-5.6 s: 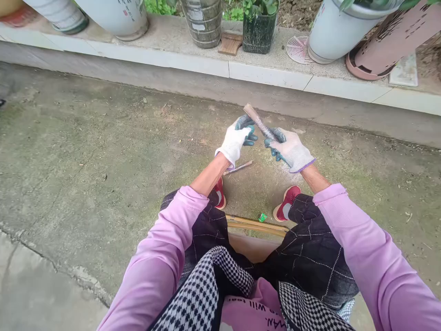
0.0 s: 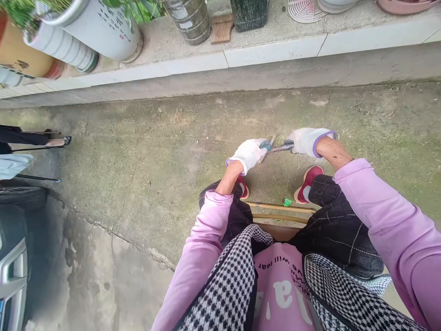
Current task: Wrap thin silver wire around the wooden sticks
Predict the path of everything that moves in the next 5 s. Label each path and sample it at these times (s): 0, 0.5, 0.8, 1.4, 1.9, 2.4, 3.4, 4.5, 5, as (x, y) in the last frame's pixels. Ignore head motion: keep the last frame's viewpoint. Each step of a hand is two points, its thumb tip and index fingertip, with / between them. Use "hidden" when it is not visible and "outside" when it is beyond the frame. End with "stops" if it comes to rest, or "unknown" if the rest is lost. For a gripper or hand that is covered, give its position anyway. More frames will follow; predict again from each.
thick wooden stick wound with silver wire: (281, 148) (278, 130) (277, 128) (276, 155) (287, 115) (281, 142) (277, 159) (280, 141) (280, 135)
thin wooden stick with silver wire: (268, 149) (269, 150) (273, 148) (272, 146) (275, 155) (277, 164) stops
left hand: (266, 150)/(267, 156) (268, 146)/(269, 150) (275, 157)/(278, 161) (262, 145)/(267, 146) (275, 155)/(282, 155) (264, 146)/(268, 149) (263, 144)/(269, 141) (266, 149)/(268, 153) unknown
right hand: (292, 151)/(291, 151) (280, 143)/(276, 138) (285, 136)/(281, 134) (286, 162)/(282, 162) (279, 127)/(283, 124) (293, 146)/(291, 147) (289, 165)/(288, 165) (289, 145)/(287, 145) (282, 144)/(278, 140)

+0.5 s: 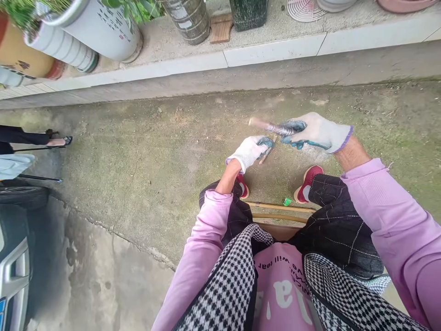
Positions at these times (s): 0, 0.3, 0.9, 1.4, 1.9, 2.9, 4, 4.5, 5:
thick wooden stick wound with silver wire: (277, 130) (276, 128) (276, 155) (286, 115) (280, 141) (276, 159) (279, 141) (279, 135) (281, 140)
thin wooden stick with silver wire: (268, 150) (273, 148) (271, 146) (274, 155) (277, 164) stops
left hand: (267, 146)/(269, 149) (274, 156)/(277, 160) (261, 145)/(267, 146) (275, 155)/(282, 154) (263, 146)/(268, 148) (262, 143)/(269, 141) (265, 148)/(268, 153) unknown
right hand: (280, 143)/(275, 137) (284, 136)/(280, 133) (286, 162)/(281, 161) (278, 126)/(283, 124) (293, 145)/(291, 147) (289, 164)/(288, 164) (288, 145)/(287, 145) (281, 144)/(277, 139) (289, 144)/(287, 144)

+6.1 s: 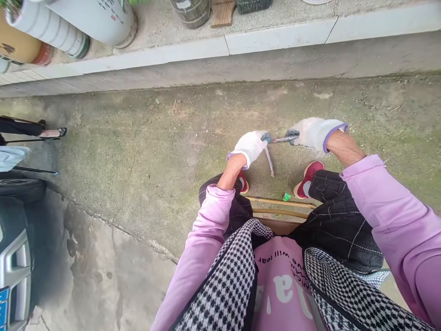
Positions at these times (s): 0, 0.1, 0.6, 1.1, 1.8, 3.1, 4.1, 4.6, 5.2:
thick wooden stick wound with silver wire: (283, 140) (284, 149) (284, 123) (281, 135) (281, 122) (282, 152) (281, 172) (280, 183) (295, 145)
thin wooden stick with silver wire: (269, 160) (269, 160) (268, 162) (271, 160) (264, 160) (259, 154) hidden hidden (266, 179)
left hand: (266, 142)/(269, 147) (263, 141)/(267, 145) (273, 142)/(279, 141) (268, 144)/(269, 149) (272, 143)/(280, 142) (262, 138)/(268, 140) (266, 163)/(265, 170) unknown
right hand: (292, 142)/(292, 144) (293, 151)/(294, 152) (285, 136)/(282, 129) (289, 139)/(288, 141) (283, 135)/(280, 126) (288, 156)/(284, 154) unknown

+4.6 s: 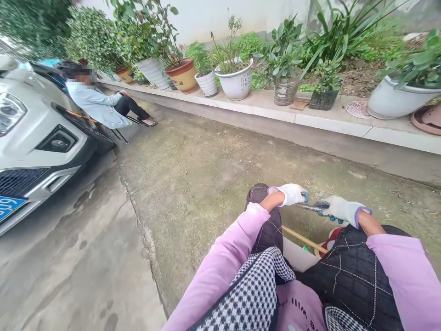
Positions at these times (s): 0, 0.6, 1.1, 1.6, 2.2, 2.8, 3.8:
thick wooden stick wound with silver wire: (314, 208) (331, 193) (322, 201) (322, 185) (314, 210) (320, 189) (329, 191)
thin wooden stick with silver wire: hidden (297, 208) (295, 206) (296, 208) (295, 208) (300, 210) (307, 209)
right hand: (307, 218)/(308, 210) (335, 201)/(332, 200) (324, 209)/(317, 202) (321, 193)/(319, 187) (323, 218)/(315, 215) (322, 198)/(318, 189) (329, 202)/(326, 193)

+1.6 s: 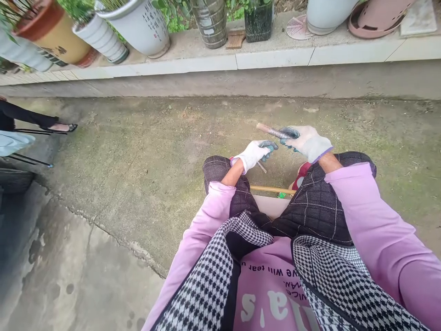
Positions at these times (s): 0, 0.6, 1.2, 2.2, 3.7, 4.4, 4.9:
thick wooden stick wound with silver wire: (278, 133) (276, 161) (276, 138) (282, 138) (284, 128) (282, 159) (280, 137)
thin wooden stick with silver wire: (260, 165) (260, 166) (264, 166) (270, 163) (274, 166) (278, 170) (277, 171)
left hand: (271, 153)/(277, 150) (268, 151)/(269, 150) (273, 158)/(279, 155) (271, 152)/(274, 150) (273, 160)/(280, 159) (265, 152)/(268, 153) (272, 156)/(279, 156)
right hand: (278, 143)/(276, 137) (284, 165)/(278, 164) (280, 146)/(275, 138) (284, 149)/(281, 141) (280, 138)/(280, 130) (290, 161)/(286, 162) (281, 146)/(277, 138)

